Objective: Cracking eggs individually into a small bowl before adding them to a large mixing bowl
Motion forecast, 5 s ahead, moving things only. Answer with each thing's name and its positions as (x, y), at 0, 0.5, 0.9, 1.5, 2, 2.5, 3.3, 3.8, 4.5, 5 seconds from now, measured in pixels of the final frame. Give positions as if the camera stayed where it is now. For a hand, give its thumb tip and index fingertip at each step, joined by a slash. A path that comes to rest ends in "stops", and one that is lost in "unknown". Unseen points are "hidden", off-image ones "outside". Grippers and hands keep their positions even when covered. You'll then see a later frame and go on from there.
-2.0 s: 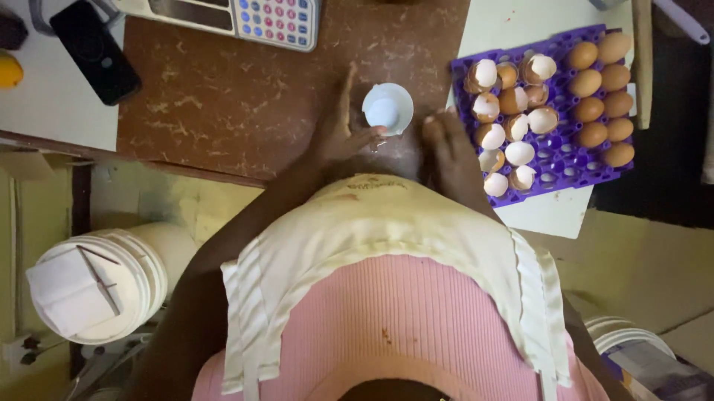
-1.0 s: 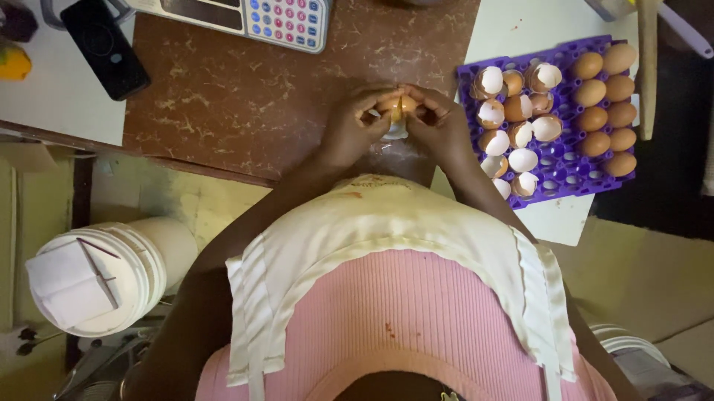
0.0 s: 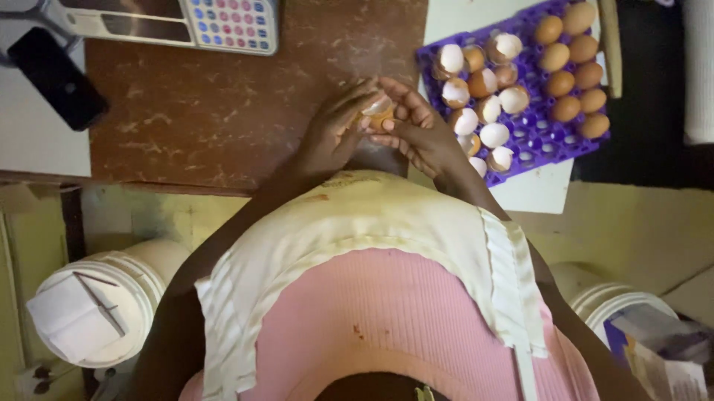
small white bowl: (361, 108) (361, 108) (361, 108) (361, 108) (361, 108) (358, 108) outside hidden hidden (360, 53)
purple egg tray: (513, 94) (513, 94) (505, 93) (512, 138) (506, 71) (514, 61) (507, 67) stops
brown egg: (378, 111) (532, 115) (490, 73) stops
brown egg: (594, 125) (594, 125) (594, 125) (594, 125) (594, 125) (594, 125) (553, 115) (526, 118) (514, 124) (444, 121)
left hand: (363, 116)/(380, 92) (365, 123)/(369, 95) (355, 125)/(364, 111) (346, 119)/(358, 113) (341, 121)/(338, 99) (368, 143)/(337, 80) outside unknown
right hand: (381, 124)/(380, 82) (536, 120)/(565, 114) (613, 105)/(592, 118) (592, 204)/(575, 206) (575, 135)/(567, 142) (533, 148)/(542, 139) (537, 124)/(577, 102) (515, 128)/(551, 100) (501, 132)/(534, 111) (451, 121)/(450, 111)

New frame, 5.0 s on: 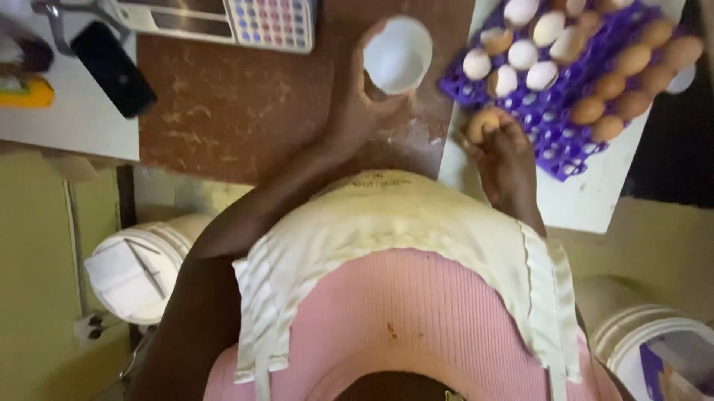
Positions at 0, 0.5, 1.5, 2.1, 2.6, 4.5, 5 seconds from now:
small white bowl: (397, 55) (391, 109) (381, 121) (381, 121) (381, 121) hidden hidden
brown egg: (484, 124) (441, 134) (386, 100) (383, 96) (417, 120) (524, 57) (524, 57)
left hand: (414, 92)/(376, 25) (403, 141)/(375, 70) (381, 108)/(390, 84) (380, 113)/(395, 105) (404, 109)/(413, 93) unknown
right hand: (491, 126)/(491, 114) (443, 128)/(441, 128) (393, 108)/(393, 78) (406, 114)/(398, 94) (407, 136)/(423, 78) (574, 123)/(618, 107) (561, 117)/(604, 99)

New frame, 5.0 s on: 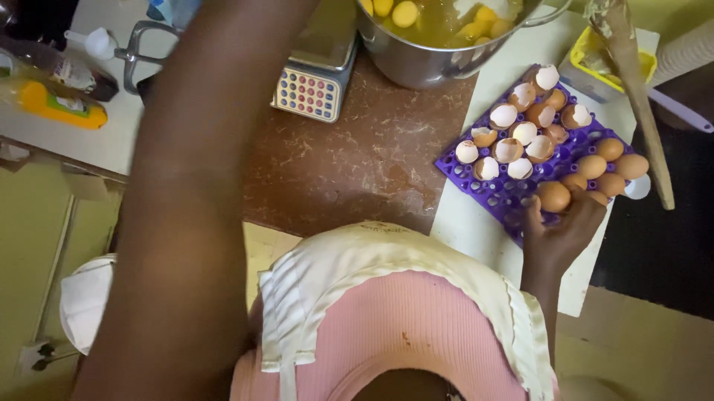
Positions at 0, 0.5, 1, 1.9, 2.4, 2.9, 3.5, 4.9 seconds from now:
small white bowl: hidden (404, 50) (339, 186) (365, 186) (367, 184) (365, 184) (368, 181) (364, 177)
brown egg: (552, 196) (483, 195) (457, 217) hidden hidden hidden (479, 211) (436, 234)
right hand: (536, 198)/(569, 188) (474, 205)/(492, 189) (458, 221)/(461, 211) unknown

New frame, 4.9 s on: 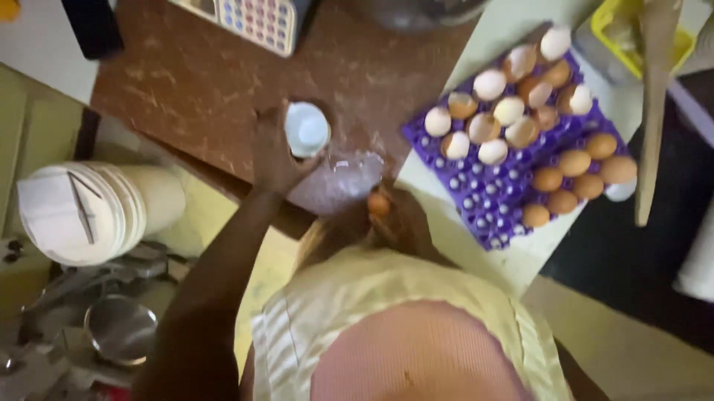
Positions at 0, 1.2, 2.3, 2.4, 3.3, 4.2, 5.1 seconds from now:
small white bowl: (306, 129) (337, 143) (341, 153) (341, 153) (341, 153) (333, 145) outside
brown egg: (379, 204) (403, 173) (335, 133) (333, 134) (321, 132) (461, 168) (461, 168)
left hand: (323, 153)/(284, 98) (345, 170)/(317, 111) (325, 145)/(324, 121) (327, 148)/(324, 125) (318, 153)/(322, 145) (350, 178)/(306, 109) outside
right hand: (378, 221)/(391, 191) (393, 188)/(409, 167) (322, 145)/(326, 118) (323, 148)/(327, 117) (335, 161)/(323, 143) (486, 188)/(518, 177) (516, 221)/(542, 216)

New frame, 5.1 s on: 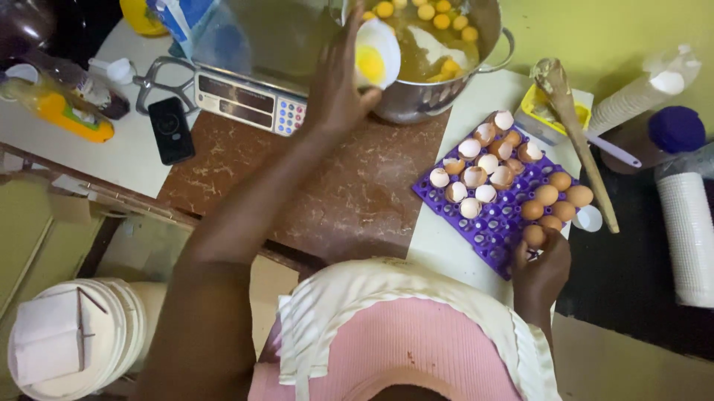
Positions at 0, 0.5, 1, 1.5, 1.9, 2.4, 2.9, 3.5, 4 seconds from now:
small white bowl: (375, 55) (375, 83) (376, 108) (376, 133) (385, 205) (378, 207) stops
brown egg: (534, 235) (527, 238) (524, 237) (471, 238) (439, 228) (423, 211) (386, 196) (383, 200) (381, 191)
left hand: (376, 93)/(358, 9) (397, 30)/(440, 12) unknown
right hand: (527, 240)/(545, 231) (518, 245)/(540, 231) (512, 240)/(537, 226) (467, 244)/(472, 228) (435, 237)/(441, 217) (419, 218)/(425, 199) (388, 204)/(391, 183) (389, 206)/(381, 186) (397, 208)/(389, 194)

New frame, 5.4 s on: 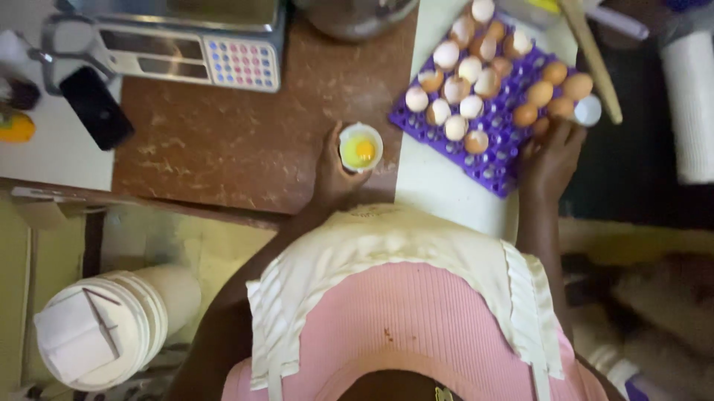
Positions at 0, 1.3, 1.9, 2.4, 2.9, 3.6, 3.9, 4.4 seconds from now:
small white bowl: (360, 147) hidden hidden (326, 84) (360, 155) (355, 173) stops
brown egg: (543, 126) (548, 141) (547, 139) (561, 149) (423, 152) (362, 149) (359, 152) (353, 148)
left hand: (370, 169)/(339, 124) outside unknown
right hand: (539, 142)/(557, 115) (536, 150)/(565, 132) (534, 147)/(565, 132) (547, 151)/(583, 139) (419, 168)/(428, 141) (372, 141)/(368, 127) (367, 161)/(365, 133) (368, 159)/(356, 143)

